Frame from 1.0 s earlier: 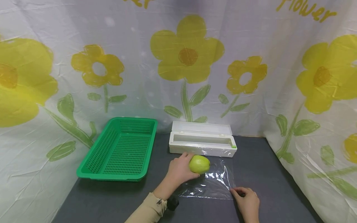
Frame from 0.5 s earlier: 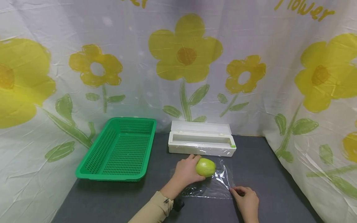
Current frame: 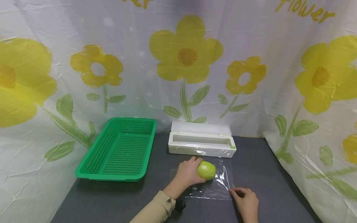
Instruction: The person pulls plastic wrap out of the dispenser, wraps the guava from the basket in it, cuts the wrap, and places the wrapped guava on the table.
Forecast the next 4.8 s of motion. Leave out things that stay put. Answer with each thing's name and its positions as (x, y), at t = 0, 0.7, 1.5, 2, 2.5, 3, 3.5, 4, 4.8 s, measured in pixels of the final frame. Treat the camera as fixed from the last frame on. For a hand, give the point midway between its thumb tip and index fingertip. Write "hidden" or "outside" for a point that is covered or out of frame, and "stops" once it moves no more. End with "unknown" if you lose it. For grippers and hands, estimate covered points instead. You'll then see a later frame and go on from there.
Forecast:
left hand: (200, 170) (200, 170) (197, 169) (184, 175) (176, 195) (173, 197) (172, 191) stops
right hand: (228, 190) (228, 190) (228, 189) (228, 189) (228, 189) (228, 190) (228, 189) (220, 197) (229, 197)

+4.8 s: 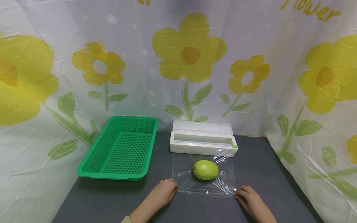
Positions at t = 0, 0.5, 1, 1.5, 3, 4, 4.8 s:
green guava: (206, 170) (206, 170) (206, 170) (206, 170) (205, 158) stops
clear plastic wrap sheet: (204, 177) (204, 177) (205, 176) (205, 174) (208, 160) (205, 160) (205, 159)
left hand: (173, 189) (174, 188) (174, 188) (176, 181) (176, 155) (175, 155) (179, 156)
right hand: (231, 196) (233, 195) (233, 193) (235, 185) (234, 158) (228, 154) (223, 159)

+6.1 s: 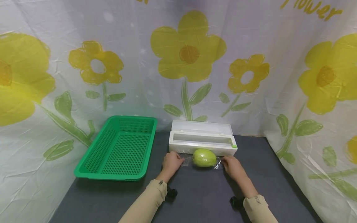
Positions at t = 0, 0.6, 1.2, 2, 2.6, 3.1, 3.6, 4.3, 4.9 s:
left hand: (179, 160) (178, 159) (197, 160) (196, 159) (196, 158) (196, 159) (196, 159) (197, 157) (195, 152)
right hand: (219, 161) (222, 162) (209, 161) (206, 161) (207, 160) (207, 160) (207, 158) (205, 155) (205, 153)

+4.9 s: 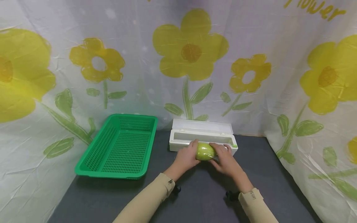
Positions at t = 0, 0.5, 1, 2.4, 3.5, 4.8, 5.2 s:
green guava: (205, 151) (204, 150) (205, 149) (207, 129) (209, 118) (213, 109) (213, 115)
clear plastic wrap sheet: (205, 152) (204, 150) (205, 149) (207, 131) (209, 121) (212, 114) (211, 119)
left hand: (196, 151) (196, 151) (196, 149) (199, 130) (201, 120) (204, 109) (203, 116)
right hand: (206, 152) (205, 151) (206, 150) (208, 132) (209, 121) (215, 112) (214, 118)

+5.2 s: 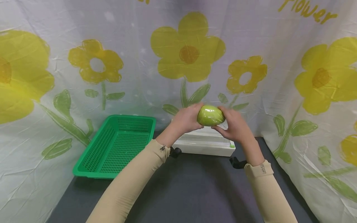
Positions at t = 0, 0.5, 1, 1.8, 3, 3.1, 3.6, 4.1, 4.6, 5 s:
green guava: (210, 116) (211, 132) (211, 153) (204, 170) (202, 168) (202, 168) (201, 165) (201, 162) (200, 160) (199, 158)
clear plastic wrap sheet: (209, 119) (211, 133) (210, 152) (202, 162) (202, 162) (202, 162) (201, 161) (201, 160) stops
left hand: (201, 116) (200, 132) (200, 151) (193, 171) (194, 169) (194, 170) (193, 163) (195, 163) (192, 162) (190, 161)
right hand: (211, 118) (212, 135) (213, 154) (206, 171) (204, 167) (202, 169) (203, 168) (202, 164) (200, 162) (199, 160)

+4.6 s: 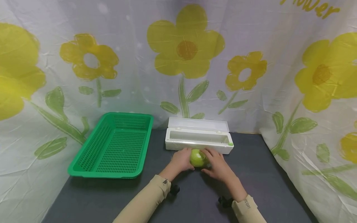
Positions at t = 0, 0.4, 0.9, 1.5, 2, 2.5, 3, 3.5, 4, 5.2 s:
clear plastic wrap sheet: (199, 157) (198, 156) (199, 155) (199, 154) (200, 154) (203, 154) (206, 156) (208, 154) stops
left hand: (190, 160) (189, 159) (193, 155) (192, 155) (193, 154) (192, 154) (195, 153) (196, 150) (205, 146) (223, 145)
right hand: (198, 160) (197, 158) (197, 156) (202, 155) (204, 154) (209, 153) (231, 141) (228, 142) (229, 142) (226, 144)

